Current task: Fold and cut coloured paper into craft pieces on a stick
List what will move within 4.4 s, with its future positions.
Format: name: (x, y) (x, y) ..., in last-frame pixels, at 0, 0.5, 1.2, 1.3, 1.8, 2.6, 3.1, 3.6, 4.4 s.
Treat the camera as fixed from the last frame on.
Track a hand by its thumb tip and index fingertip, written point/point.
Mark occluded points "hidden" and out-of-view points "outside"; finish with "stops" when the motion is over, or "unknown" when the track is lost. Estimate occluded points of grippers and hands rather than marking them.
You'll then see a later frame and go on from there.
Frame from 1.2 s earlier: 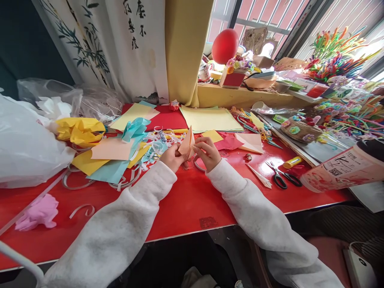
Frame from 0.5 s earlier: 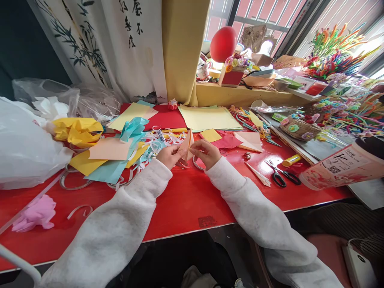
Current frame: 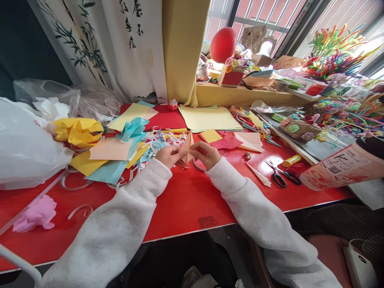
folded peach origami paper: (186, 150) (186, 153) (185, 152) (183, 151) (180, 150) (183, 154) (190, 153) stops
left hand: (192, 151)/(186, 155) (190, 152)/(184, 153) (190, 151)/(184, 153) (188, 150)/(182, 154) (184, 146)/(180, 151) (184, 147)/(180, 147) (188, 148)/(185, 147) (189, 148)/(186, 145) (191, 155)/(191, 146)
right hand: (191, 152)/(192, 152) (189, 154)/(190, 151) (186, 157)/(189, 158) (185, 158)/(189, 158) (184, 160)/(188, 162) (186, 155)/(186, 153) (192, 152)/(191, 147) (194, 153)/(190, 149) (197, 155)/(193, 147)

